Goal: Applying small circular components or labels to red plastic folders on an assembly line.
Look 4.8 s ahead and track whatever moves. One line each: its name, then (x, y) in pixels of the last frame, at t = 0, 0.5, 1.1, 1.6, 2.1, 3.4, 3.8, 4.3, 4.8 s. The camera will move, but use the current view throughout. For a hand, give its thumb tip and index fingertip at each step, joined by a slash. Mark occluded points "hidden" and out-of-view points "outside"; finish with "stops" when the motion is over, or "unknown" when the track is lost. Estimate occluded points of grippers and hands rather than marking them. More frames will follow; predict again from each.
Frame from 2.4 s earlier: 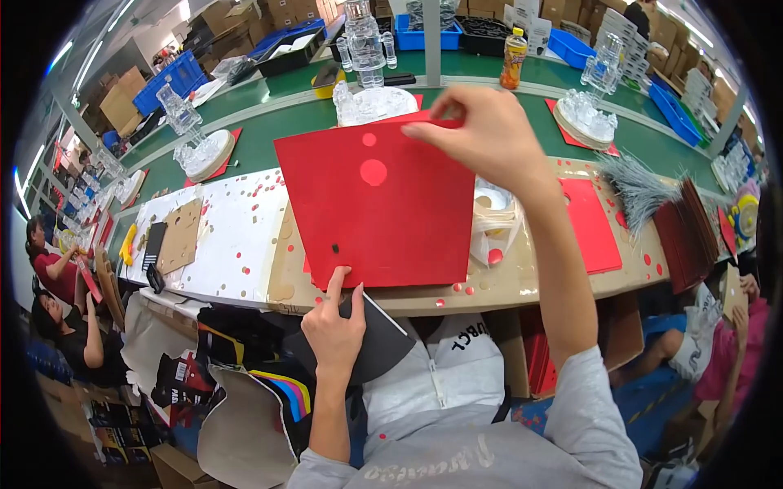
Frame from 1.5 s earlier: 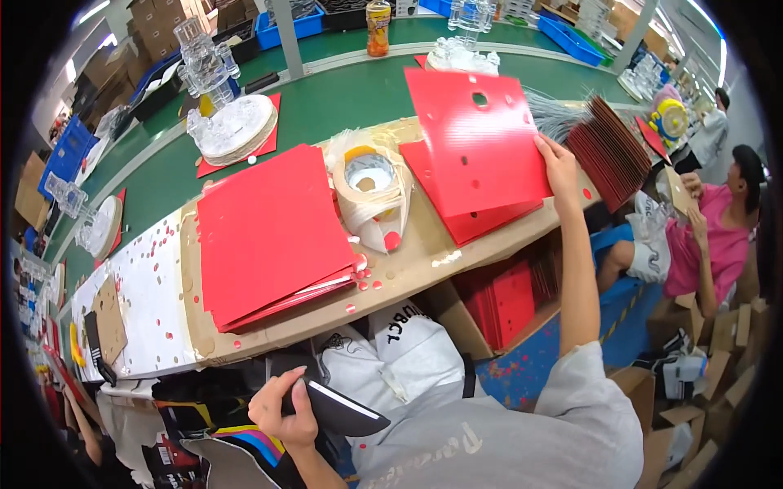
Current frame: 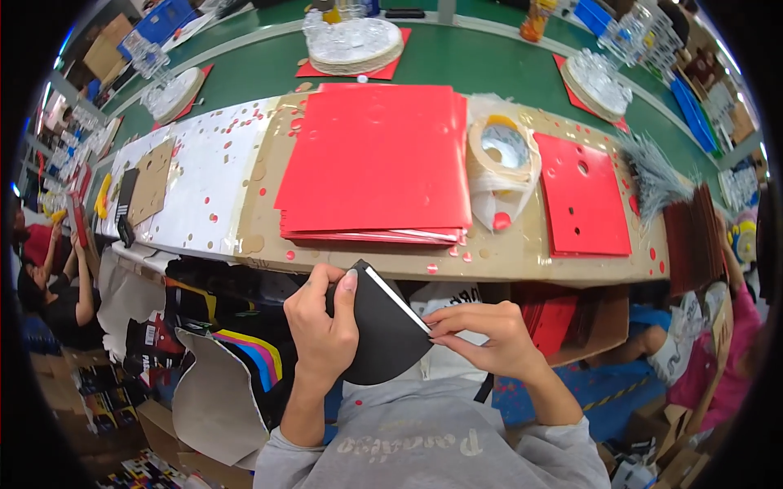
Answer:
red sheet with punched holes: (377, 156) (377, 156) (377, 156) (388, 155) (379, 142) (374, 139) (373, 140) (355, 110) (608, 180)
black adhesive foam sheet: (382, 328) (346, 316) (340, 314) (336, 316) (341, 317) (346, 316) (353, 317) (364, 331) (363, 331)
small black foam pad: hidden (327, 175) (325, 177) (323, 178) (323, 178) (323, 178) (323, 178) (313, 204) (608, 198)
left hand: (349, 275)/(342, 289) (345, 246)/(328, 206) (347, 246)/(331, 205) (355, 248)/(331, 206) (351, 245)/(331, 204) (347, 248)/(329, 208) (350, 247)/(330, 205) (328, 286)/(318, 257) (332, 262)/(325, 215)
right hand: (441, 340)/(436, 330) (334, 169)/(339, 165) (337, 173)/(340, 156) (392, 105)/(397, 77) (382, 72)/(386, 54) (376, 72)/(370, 41) (381, 66)/(369, 36) (420, 15)/outside (606, 91)/(610, 103)

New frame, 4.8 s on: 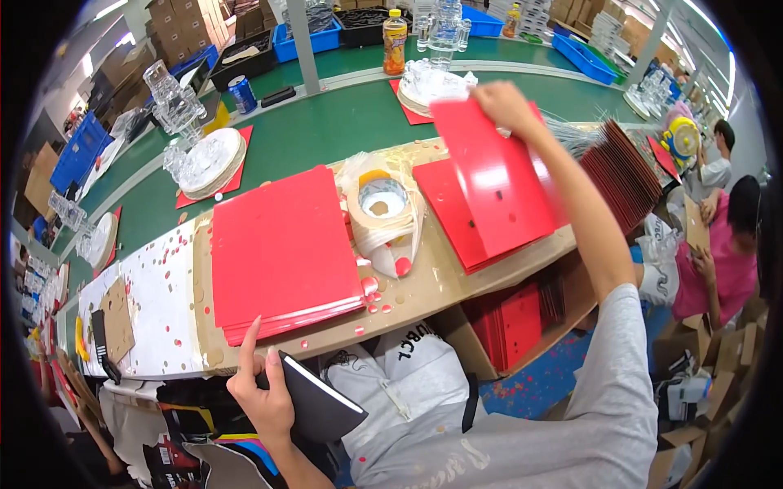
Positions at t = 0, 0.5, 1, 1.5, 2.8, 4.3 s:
red sheet with punched holes: (499, 175) (478, 209) (479, 203) stops
black adhesive foam sheet: (318, 401) (276, 404) (282, 397) (295, 402) (294, 384) (350, 396)
small black foam pad: (499, 194) (466, 225) stops
left hand: (272, 355)/(252, 319) (230, 346)/(199, 318) (243, 338)/(217, 319) (256, 349)/(229, 333) (251, 346)/(226, 333) (339, 377)/(332, 373)
right hand: (466, 93)/(477, 101) (446, 146)/(452, 145) (293, 179)/(298, 165) (296, 187)/(302, 181) (321, 175)/(310, 175) (362, 378)/(345, 356)

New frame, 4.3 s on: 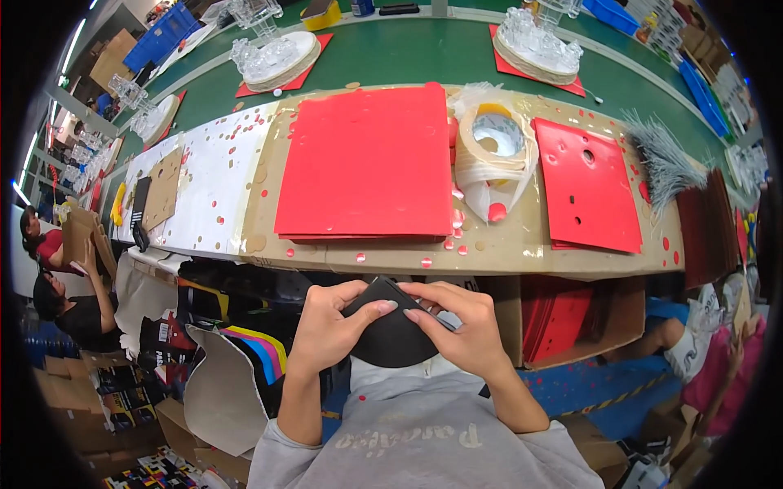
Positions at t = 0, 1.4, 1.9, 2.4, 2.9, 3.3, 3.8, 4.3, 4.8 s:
black adhesive foam sheet: (391, 330) (381, 332) (385, 348) (374, 350) (373, 351) (367, 342) (367, 302) (363, 295) (370, 292)
small black foam pad: hidden hidden hidden hidden (363, 307) (347, 303) (309, 187) stops
left hand: (388, 306)/(381, 298) (379, 311)/(375, 293) (380, 326)/(379, 303) (366, 325)/(367, 304) (367, 313)/(369, 313) (354, 307)/(360, 305) (353, 280)/(345, 279) (348, 267)/(339, 265) (350, 268)/(346, 266)
right hand: (413, 316)/(406, 286) (419, 312)/(407, 279) (401, 309)/(384, 294) (386, 313)/(376, 301) (387, 318)/(380, 303) (378, 309)/(369, 300) (332, 177)/(335, 173) (325, 181)/(331, 178) (391, 99)/(395, 77)

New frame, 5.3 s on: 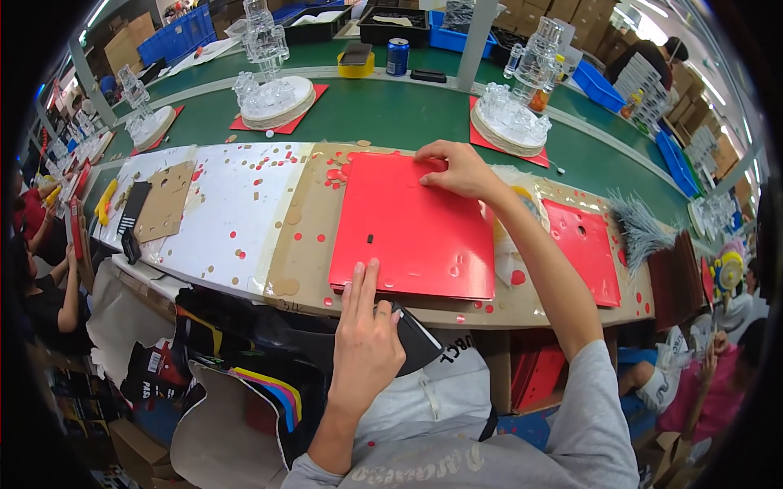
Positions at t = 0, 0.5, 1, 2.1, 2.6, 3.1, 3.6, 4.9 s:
red sheet with punched holes: (414, 225) (411, 224) (417, 218) (616, 217) (568, 256) (581, 255) stops
black adhesive foam sheet: (411, 342) (412, 341) (413, 341) (416, 389) (443, 400) (450, 379) (448, 382) (397, 367)
small black foam pad: (369, 238) (369, 238) (369, 238) (619, 234) (572, 268) (572, 268) (572, 268) hidden
left hand: (391, 316)/(385, 319) (393, 317)/(383, 313) (392, 316)/(385, 313) (367, 369)/(371, 357) (400, 367)/(390, 365) (424, 337)/(428, 324) (427, 344)/(425, 338) (404, 317)/(394, 314)
right hand: (421, 179)/(420, 156) (419, 169)/(418, 147) (421, 157)/(421, 138) (632, 152)/(624, 153) (570, 197)/(570, 198) (545, 221)/(541, 206) (458, 357)/(452, 344) (381, 232)/(385, 228)

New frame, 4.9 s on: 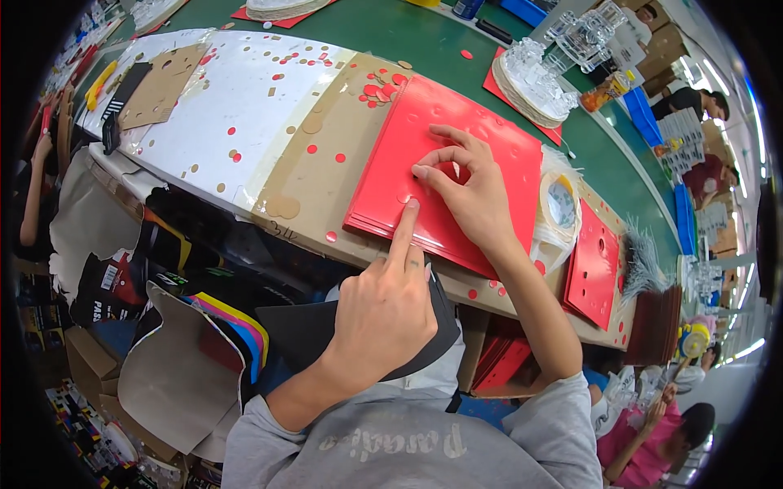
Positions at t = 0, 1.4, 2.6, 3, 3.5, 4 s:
red sheet with punched holes: (443, 177) (459, 169) (606, 259) (569, 257) (595, 265) (595, 265)
black adhesive foam sheet: (398, 336) (395, 331) (422, 346) (448, 346) (457, 345) (438, 357)
small black foam pad: (415, 176) (413, 172) (614, 275) (590, 275) stops
left hand: (420, 280)/(409, 273) (416, 275)/(405, 262) (386, 294)/(387, 291) (429, 300)/(429, 292) (446, 304)/(443, 293) (427, 315)/(426, 306)
right hand: (419, 173)/(423, 169) (495, 110)/(504, 97) (636, 217)/(630, 212) (595, 215)/(594, 214) (498, 327)/(499, 305) (454, 333)/(461, 323)

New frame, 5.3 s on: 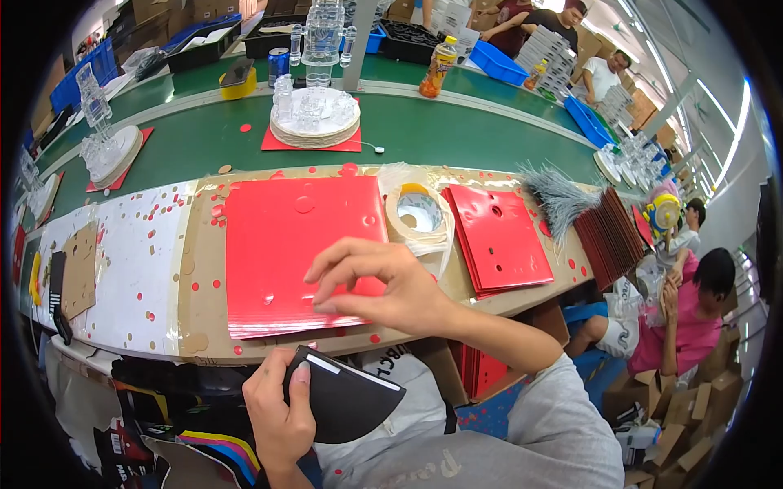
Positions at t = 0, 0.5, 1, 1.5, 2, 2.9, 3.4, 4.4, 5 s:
red sheet with punched holes: (303, 251) (303, 251) (303, 251) (303, 251) (314, 246) (302, 238) (458, 168) (504, 242) (504, 242)
black adhesive foam sheet: (345, 396) (346, 379) (331, 388) (329, 389) (333, 391) (334, 380) (340, 409) (385, 395) (365, 420)
small black foam pad: (314, 307) (272, 245) (253, 277) (255, 282) (255, 282) (255, 282) (419, 239) (498, 251) (498, 251)
left hand: (302, 371)/(301, 364) (318, 351)/(308, 340) (314, 352)/(302, 347) (310, 354)/(300, 352) (314, 352)/(301, 342) (289, 352)/(288, 349) (285, 391)/(282, 376) (353, 368)/(349, 353) (328, 382)/(322, 378)
right hand: (328, 310)/(321, 303) (285, 237)/(283, 236) (271, 271)/(273, 269) (274, 255)/(269, 236) (316, 200)/(319, 168) (305, 150)/(298, 135) (486, 69)/(457, 41) (467, 197)/(462, 184) (386, 394)/(374, 379)

